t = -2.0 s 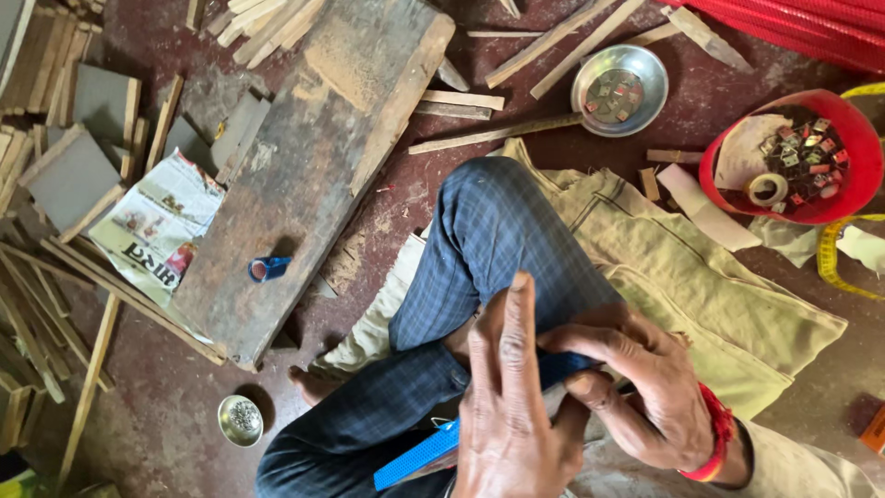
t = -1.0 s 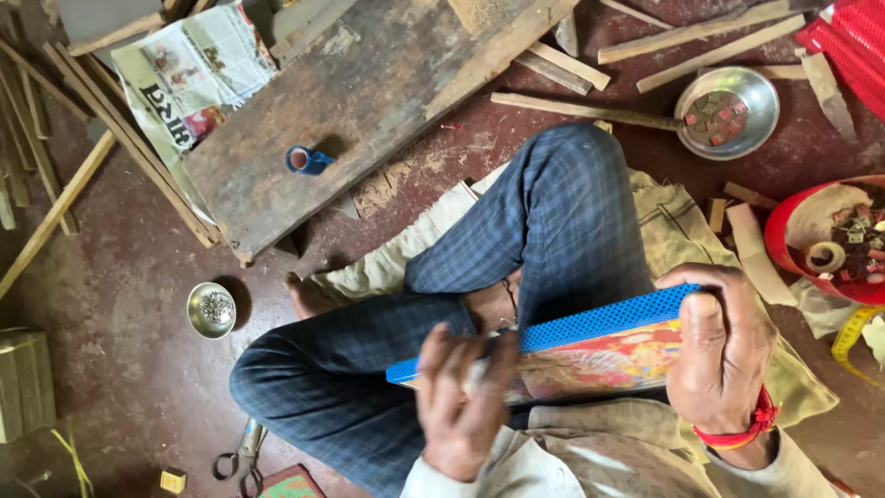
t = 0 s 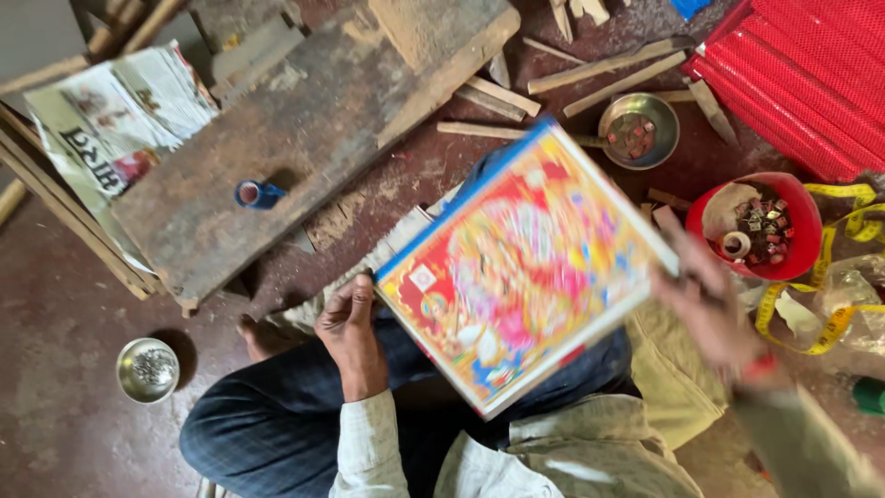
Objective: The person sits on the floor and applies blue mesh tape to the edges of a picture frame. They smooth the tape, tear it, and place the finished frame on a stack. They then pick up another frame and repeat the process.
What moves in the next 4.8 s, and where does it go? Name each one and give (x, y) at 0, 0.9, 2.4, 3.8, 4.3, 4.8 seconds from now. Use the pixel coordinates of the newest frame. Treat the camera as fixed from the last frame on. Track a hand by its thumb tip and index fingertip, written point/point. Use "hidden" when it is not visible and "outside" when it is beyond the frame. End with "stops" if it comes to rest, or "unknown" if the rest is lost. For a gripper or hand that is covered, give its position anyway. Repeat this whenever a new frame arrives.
picture frame with colorful deity print and blue edge: (523, 270) (547, 238) (543, 248) (578, 269) (564, 270) (547, 221)
roll of blue mesh tape: (257, 194) (257, 194) (257, 194) (257, 194) (265, 175) (511, 224)
left hand: (362, 282)/(365, 279) (440, 185)/(415, 155) (428, 175)/(425, 166) (401, 183)/(402, 185) (278, 179)/(259, 161) (514, 248)/(499, 217)
right hand: (652, 274)/(657, 230) (610, 94)/(588, 92) (594, 132)/(609, 86) (614, 127)/(606, 142) (616, 108)/(595, 128) (532, 233)/(519, 151)

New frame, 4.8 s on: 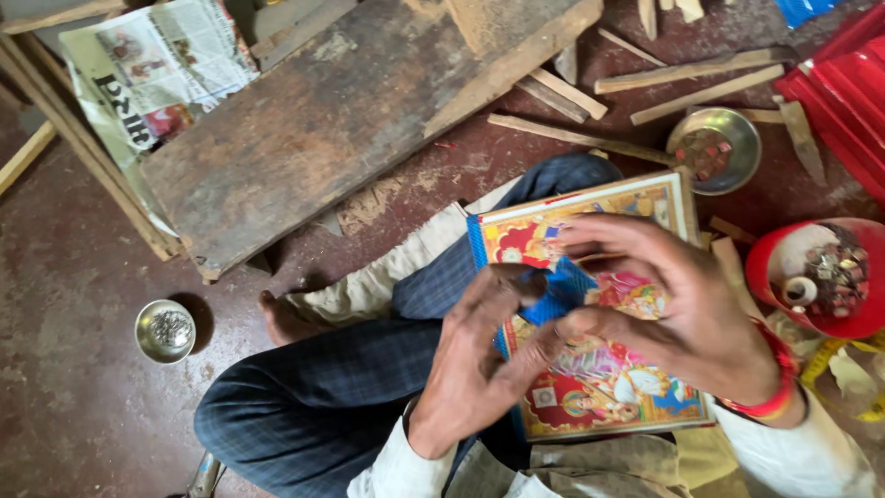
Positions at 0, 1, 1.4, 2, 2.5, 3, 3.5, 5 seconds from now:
roll of blue mesh tape: (556, 292) (565, 335) (566, 343) (492, 307) (363, 276) (376, 291) (361, 286) (394, 228)
whitish paper strip: (733, 270) (733, 270) (733, 270) hidden hidden hidden (745, 330) (529, 313)
left hand: (559, 334)/(546, 295) (567, 370)/(548, 345) (553, 374)/(543, 349) (497, 335)/(491, 320) (401, 277)/(382, 268) (396, 278)/(379, 271) (403, 296)/(387, 290) (494, 330)/(490, 305)
right hand: (584, 323)/(580, 229) (594, 337)/(579, 293) (599, 336)/(583, 306) (747, 255)/(735, 239) (710, 283)/(709, 277) (773, 308)/(762, 274) (740, 327)/(742, 317) (517, 321)/(508, 302)

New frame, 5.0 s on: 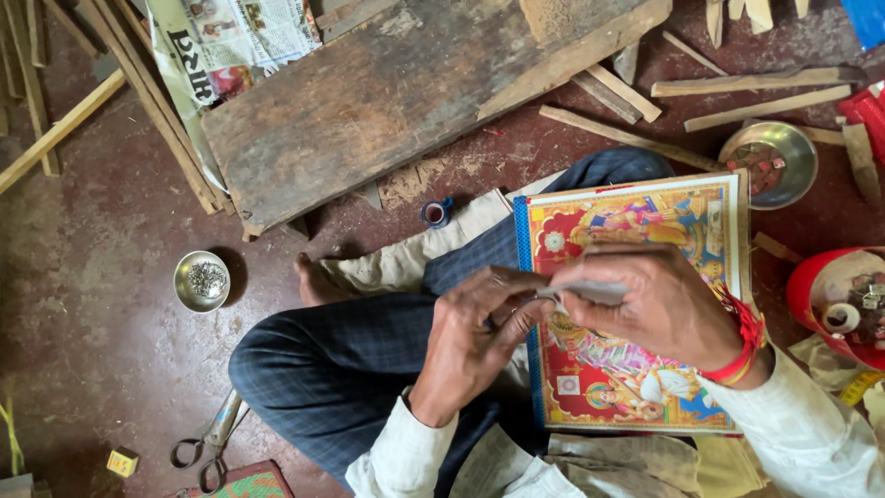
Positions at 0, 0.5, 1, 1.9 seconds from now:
whitish paper strip: (586, 293) (590, 377) (800, 310) (828, 292)
left hand: (543, 310)/(540, 286) (565, 357)/(567, 355) (621, 214)/(619, 207) (829, 261)/(841, 234)
right hand: (565, 305)/(557, 286) (599, 371)/(595, 356) (812, 294)/(813, 280) (828, 275)/(836, 254)

